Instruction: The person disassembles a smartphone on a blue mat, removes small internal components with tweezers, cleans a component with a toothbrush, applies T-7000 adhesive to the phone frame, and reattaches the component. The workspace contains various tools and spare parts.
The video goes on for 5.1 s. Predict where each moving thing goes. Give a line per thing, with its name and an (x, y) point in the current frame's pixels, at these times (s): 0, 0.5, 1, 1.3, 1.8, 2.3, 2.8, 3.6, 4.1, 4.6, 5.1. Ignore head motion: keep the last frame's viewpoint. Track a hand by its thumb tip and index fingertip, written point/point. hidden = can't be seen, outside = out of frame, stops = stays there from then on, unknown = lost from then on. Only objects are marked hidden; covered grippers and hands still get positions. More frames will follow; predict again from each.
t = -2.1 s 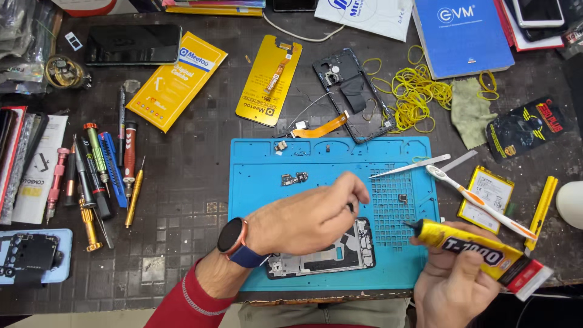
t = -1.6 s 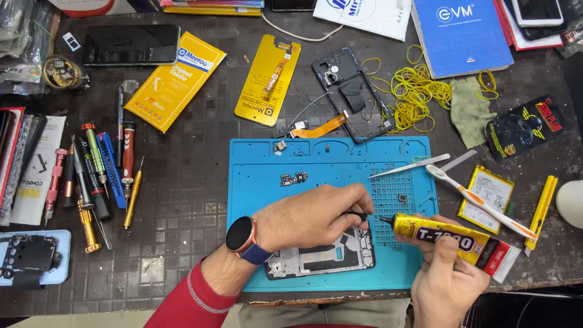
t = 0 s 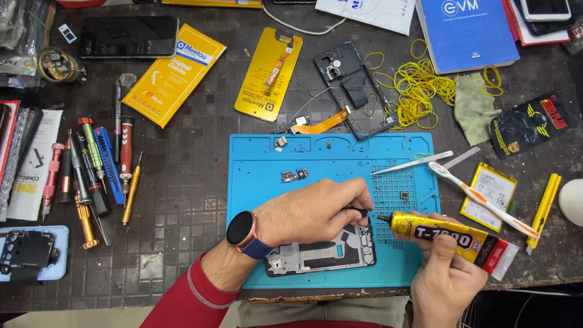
yellow T-7000 glue tube: (450, 238) (447, 234) (443, 223) (443, 222) (444, 223) (431, 228) (428, 236) (229, 51) (261, 80) (267, 80) (277, 79)
black glue tube cap: (359, 212) (357, 213) (357, 212) (355, 210) (356, 211) (364, 213) (363, 219) (217, 112) (230, 108) (237, 112) hidden
left hand: (358, 215)/(362, 208) (359, 220)/(361, 210) (360, 220)/(361, 208) (360, 220)/(361, 208) (361, 221)/(360, 206) (364, 219)/(368, 206) (381, 238)/(385, 210) (237, 95)/(214, 101) (256, 102)/(239, 91) (253, 104)/(233, 87) (298, 126)/(290, 101)
right hand: (445, 233)/(435, 219) (442, 226)/(426, 218) (441, 215)/(415, 221) (442, 216)/(419, 216) (443, 218)/(418, 219) (422, 221)/(415, 215) (417, 235)/(425, 212) (410, 227)/(418, 220) (324, 191)/(326, 186) (390, 206)/(394, 201) (385, 227)/(387, 216)

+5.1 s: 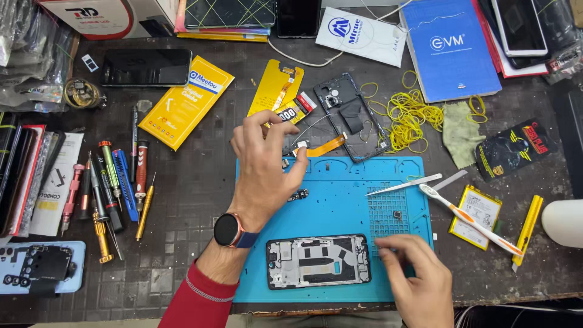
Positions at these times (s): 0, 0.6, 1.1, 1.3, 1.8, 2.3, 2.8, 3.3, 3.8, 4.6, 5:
tiny round metal component: hidden hidden (375, 264) (371, 260) (372, 257) (376, 254) (358, 250) (358, 250) (360, 250) hidden hidden
left hand: (301, 153)/(294, 130) (313, 160)/(302, 131) (363, 274)/(374, 255) (364, 273)/(372, 259) (363, 264)/(366, 253) (366, 263)/(364, 252) (355, 234)/(350, 225) (352, 234)/(348, 226) (351, 235)/(348, 229) stops
right hand: (384, 250)/(387, 239) (374, 262)/(370, 251) (382, 264)/(384, 248) (376, 262)/(378, 245) (374, 262)/(382, 248) (378, 256)/(386, 252) (363, 258)/(365, 247) (365, 262)/(363, 248) (364, 257)/(370, 242) (359, 258)/(363, 245) (363, 263)/(363, 249)

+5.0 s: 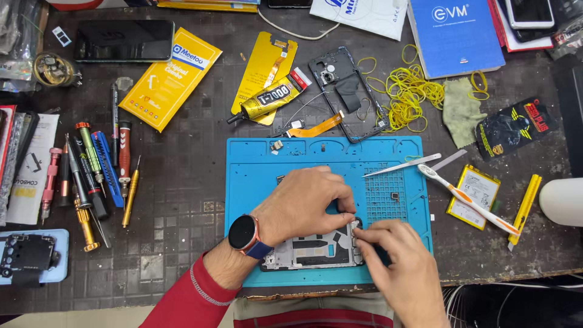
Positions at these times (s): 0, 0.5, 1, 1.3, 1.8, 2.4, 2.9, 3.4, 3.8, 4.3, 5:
small black circuit board: (290, 180) (290, 180) (290, 180) (290, 180) (290, 180) (290, 180) (290, 180) (290, 180) (288, 182) (328, 243) (384, 233)
left hand: (349, 222)/(343, 214) (348, 222)/(342, 215) (350, 224)/(342, 215) (350, 219)/(346, 212) (319, 152)/(317, 139) (307, 168)/(283, 140) (289, 146)/(269, 110) (284, 188)/(269, 164) (285, 196)/(272, 183) (342, 245)/(336, 234) (345, 273)/(334, 224)
right hand: (359, 246)/(360, 232) (357, 253)/(361, 234) (367, 261)/(353, 234) (367, 253)/(355, 233) (363, 240)/(360, 227) (364, 239)/(362, 227) (363, 243)/(369, 230) (358, 245)/(367, 229) (361, 250)/(371, 231) (368, 245)/(376, 216) (390, 237)/(392, 225)

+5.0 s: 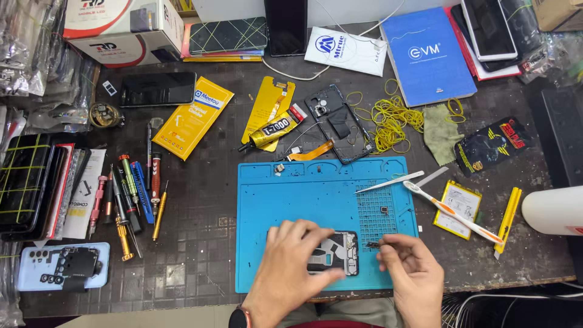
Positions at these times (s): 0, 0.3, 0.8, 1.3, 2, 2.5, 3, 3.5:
phone frame with grey metal interior: (312, 253) (309, 255) (315, 245) (331, 259) (293, 229) (333, 262) stops
small black circuit board: (380, 245) (408, 254) (409, 248) (410, 242) (393, 236) (384, 235) (353, 217) (344, 220)
left hand: (339, 278)/(329, 234) (334, 287)/(329, 229) (343, 243)/(323, 209) (349, 243)/(344, 231) (327, 238)/(336, 218) (347, 232)/(348, 220) stops
right hand: (385, 248)/(387, 237) (398, 250)/(404, 241) (416, 244)/(420, 236) (401, 245)/(417, 234) (395, 238)/(394, 225) (390, 237)/(396, 232) (370, 226)/(373, 216) (359, 222)/(362, 214)

